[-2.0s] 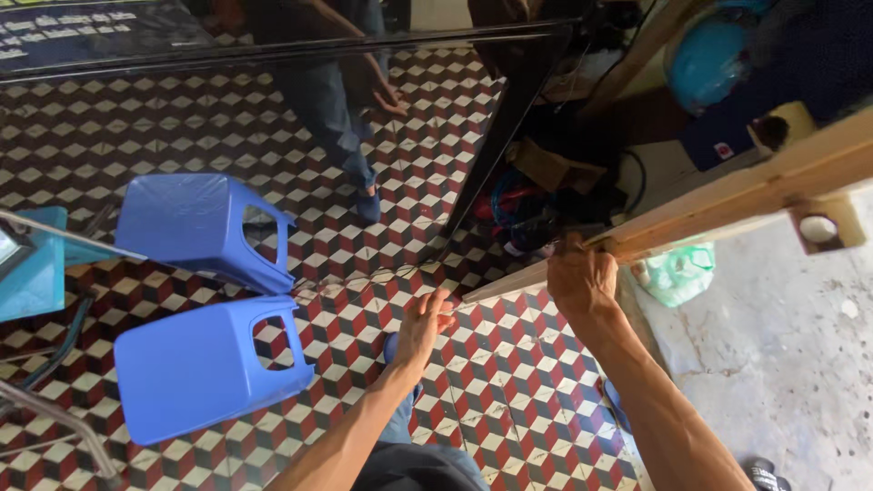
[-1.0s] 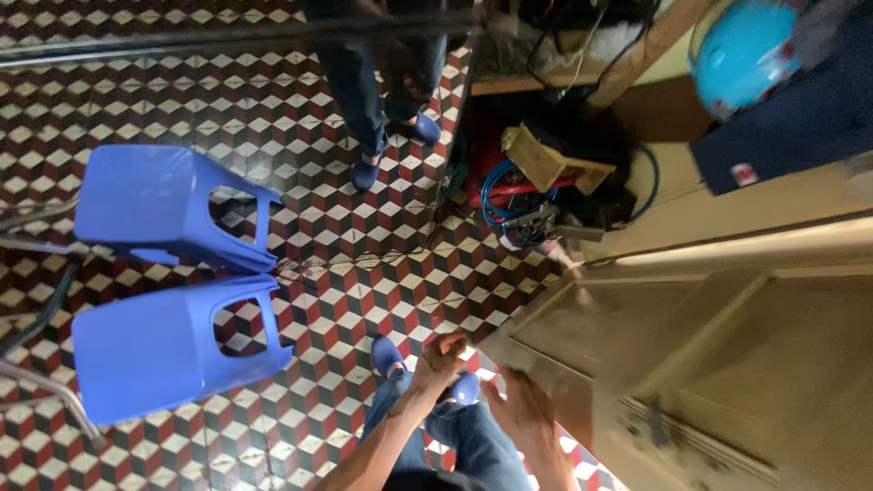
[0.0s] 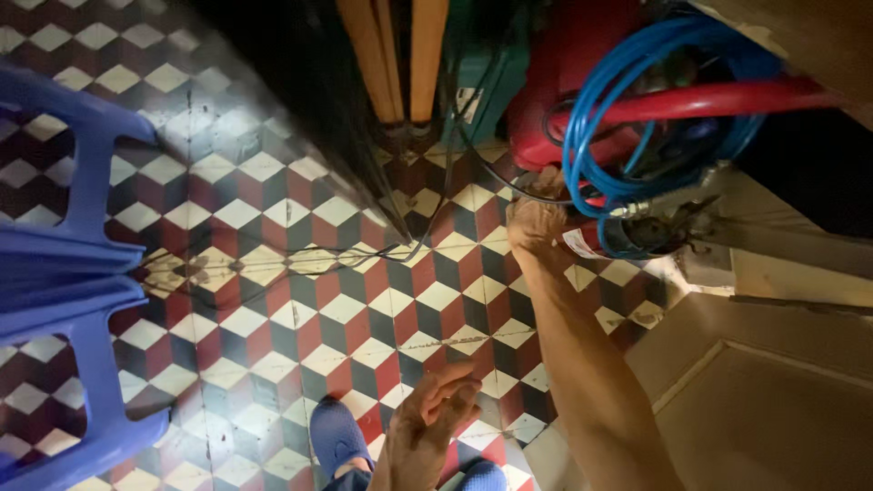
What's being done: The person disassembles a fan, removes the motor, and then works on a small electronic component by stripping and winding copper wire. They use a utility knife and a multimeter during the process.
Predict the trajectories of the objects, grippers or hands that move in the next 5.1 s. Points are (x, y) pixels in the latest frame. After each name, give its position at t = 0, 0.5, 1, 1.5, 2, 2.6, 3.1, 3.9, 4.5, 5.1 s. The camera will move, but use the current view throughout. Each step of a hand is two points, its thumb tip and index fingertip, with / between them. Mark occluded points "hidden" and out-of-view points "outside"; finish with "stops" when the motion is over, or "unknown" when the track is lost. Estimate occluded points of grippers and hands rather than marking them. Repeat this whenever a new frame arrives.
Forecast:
metal tube stand with round base: hidden (506, 260) outside hidden hidden hidden hidden hidden hidden hidden
left hand: (464, 395)/(466, 375) (468, 410)/(467, 384) outside unknown
right hand: (511, 192)/(535, 168) (504, 267)/(511, 263) outside outside unknown

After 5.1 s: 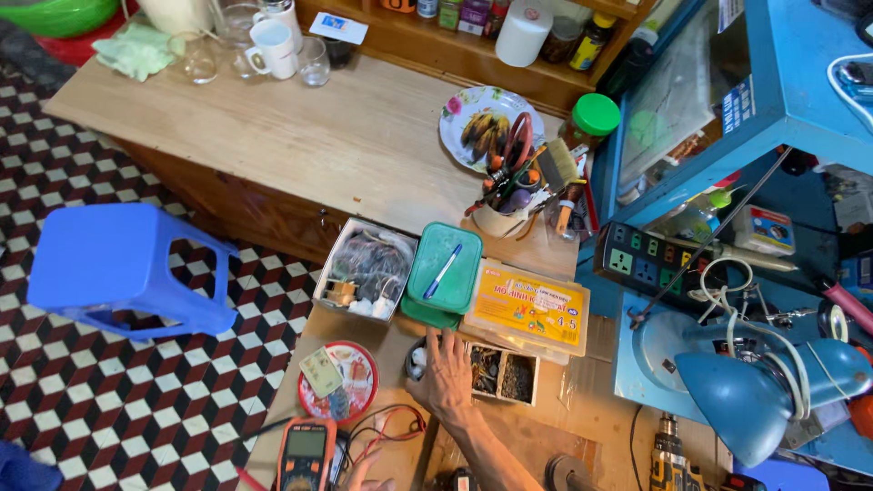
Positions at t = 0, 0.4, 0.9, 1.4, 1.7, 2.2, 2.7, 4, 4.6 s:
round tin can with white scraps: (420, 363) (436, 375) stops
cream holder full of tools: (507, 205) (507, 205) (511, 211) (492, 216) (486, 217) (485, 217) (477, 217) (474, 206) (474, 206)
left hand: (402, 473)/(385, 432) (438, 326)/(435, 304) (479, 233)/(471, 200) (458, 224)/(463, 204) (452, 225)/(455, 213) (452, 225)/(455, 212) (443, 215)/(435, 198) (441, 378)/(439, 366) (521, 280)/(527, 270)
right hand: (410, 381)/(431, 322) (506, 287)/(525, 277) (530, 236)/(547, 207) (508, 242)/(520, 211) (502, 246)/(513, 219) (502, 248)/(514, 219) (526, 255)/(535, 240) (558, 270)/(573, 263) (550, 282)/(562, 274)

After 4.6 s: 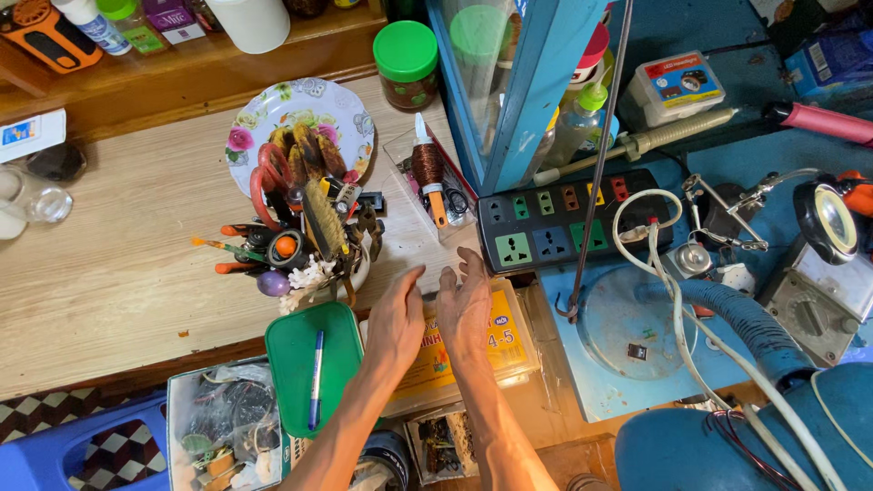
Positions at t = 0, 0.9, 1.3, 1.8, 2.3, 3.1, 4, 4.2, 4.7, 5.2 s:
small black plastic bobbin: hidden hidden hidden (409, 222) (403, 217) (369, 304) outside outside outside outside
spool of copper wire: (427, 165) (427, 165) (427, 165) (427, 165) (434, 155) (425, 187) (452, 473) (444, 463) outside outside
orange-handled knife: (436, 203) (436, 203) (436, 203) (436, 203) (436, 120) hidden (479, 453) (463, 439) (506, 456) (506, 456)
left hand: (414, 292)/(418, 271) (389, 226)/(371, 176) (394, 218)/(380, 193) (404, 198)/(406, 201) (412, 204)/(418, 213) (368, 286)/(384, 291) outside outside outside outside
right hand: (449, 272)/(462, 251) (440, 305)/(451, 278) (444, 312)/(455, 284) (438, 279)/(449, 259) (441, 163)/(464, 157) (419, 207)/(452, 185) outside/(457, 457) outside/(448, 425) outside outside

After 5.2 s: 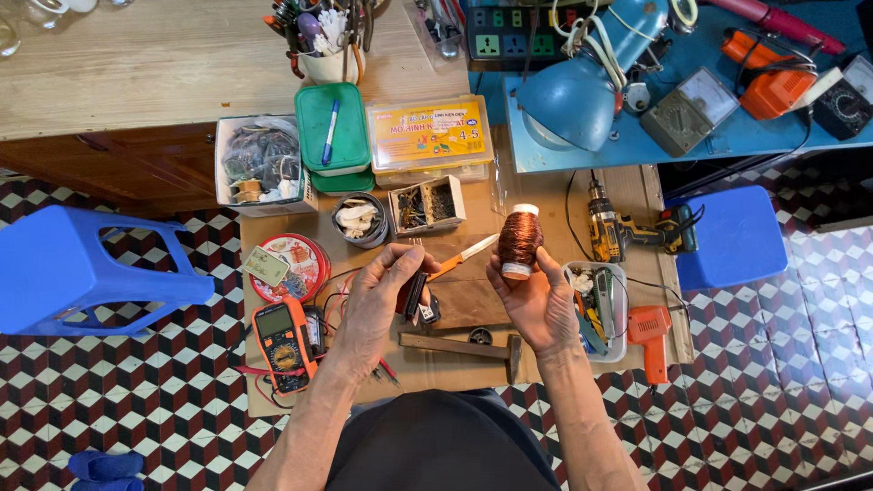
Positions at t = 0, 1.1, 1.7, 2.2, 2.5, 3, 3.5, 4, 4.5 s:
small black plastic bobbin: (412, 292) (427, 274) (427, 279) (442, 267) (485, 246) (477, 267) (462, 298) (444, 330) (451, 334)
spool of copper wire: (520, 241) (567, 274) (566, 295) (563, 281) (570, 241) (547, 249) (524, 262) stops
left hand: (414, 251)/(431, 266) (423, 233)/(436, 241) (426, 240)/(439, 248) (441, 227)/(455, 238) (492, 206)/(502, 218) (486, 230)/(492, 242) (475, 273)/(475, 282) (459, 319)/(457, 326) (465, 326)/(464, 334)
right hand: (543, 251)/(518, 240) (599, 284)/(559, 262) (594, 313)/(552, 278) (569, 309)/(565, 257) (557, 267)/(576, 226) (538, 269)/(557, 232) (522, 279)/(530, 244) (547, 297)/(558, 265) (518, 252)/(531, 243)

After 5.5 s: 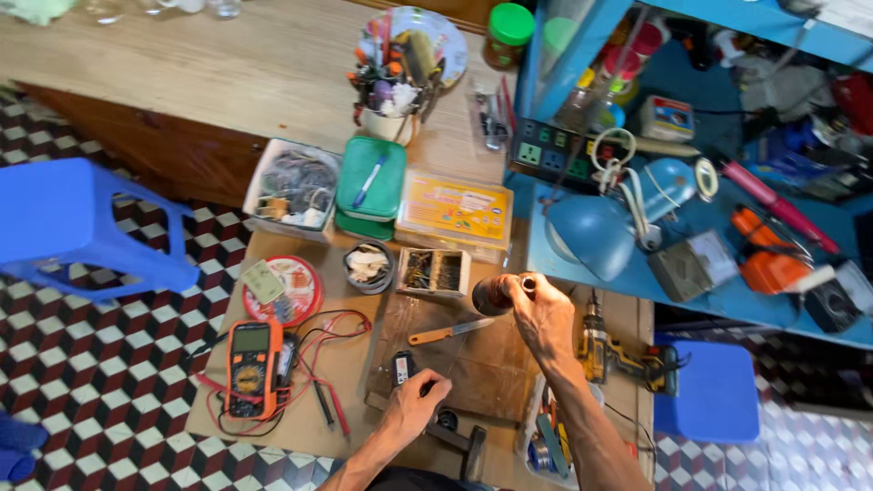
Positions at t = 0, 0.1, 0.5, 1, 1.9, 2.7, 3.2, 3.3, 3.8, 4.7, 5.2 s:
metal tube stand with round base: (494, 295) (476, 273) (443, 201) (440, 201) (440, 201) (436, 204) (521, 346) (565, 359) (655, 320) (692, 276) (681, 273)
small black plastic bobbin: (427, 389) (421, 374) (408, 293) (406, 310) (385, 306) (357, 301) (377, 442) (412, 444) (564, 425) (585, 388) (547, 371)
spool of copper wire: (501, 292) (485, 270) (446, 196) (443, 191) (443, 191) (442, 200) (539, 343) (585, 357) (685, 320) (716, 268) (701, 266)
left hand: (444, 382)/(444, 387) (439, 367)/(439, 373) (422, 283)/(423, 293) (419, 293)/(416, 298) (402, 293)/(400, 297) (358, 269)/(370, 282) (401, 451)/(395, 447) (434, 452)/(429, 450) (594, 434)/(583, 438) (611, 383)/(599, 389) (568, 353)/(557, 360)
right hand: (508, 280)/(520, 279) (492, 259)/(506, 259) (454, 189)/(470, 179) (469, 258)/(483, 232) (448, 313)/(454, 299) (458, 189)/(473, 187) (557, 332)/(569, 334) (605, 342)/(616, 345) (711, 304)/(722, 307) (722, 260)/(738, 237) (694, 260)/(732, 250)

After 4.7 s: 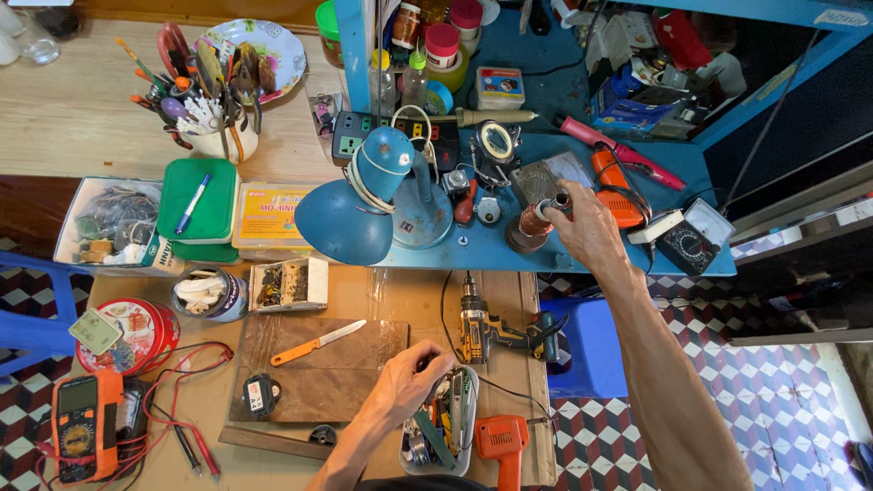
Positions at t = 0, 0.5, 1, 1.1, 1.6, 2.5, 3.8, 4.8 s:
metal tube stand with round base: (527, 233) (525, 233) (524, 230) (525, 231) (522, 228) (521, 227) (375, 301) (347, 292)
small black plastic bobbin: (427, 368) (381, 360) (369, 353) (373, 351) (347, 362) (297, 394) outside outside
spool of copper wire: (537, 221) (534, 222) (538, 219) (538, 219) (533, 218) (537, 215) (386, 299) (341, 278)
left hand: (448, 358)/(446, 366) (394, 337)/(397, 346) (380, 322)/(385, 330) (381, 320)/(388, 330) (355, 326)/(365, 336) (312, 349)/(325, 361) outside outside
right hand: (545, 212)/(560, 187) (529, 217)/(568, 201) (535, 230)/(567, 204) (528, 224)/(569, 208) (535, 212)/(577, 186) (559, 199)/(585, 189) (413, 292)/(425, 289) (346, 258)/(360, 252)

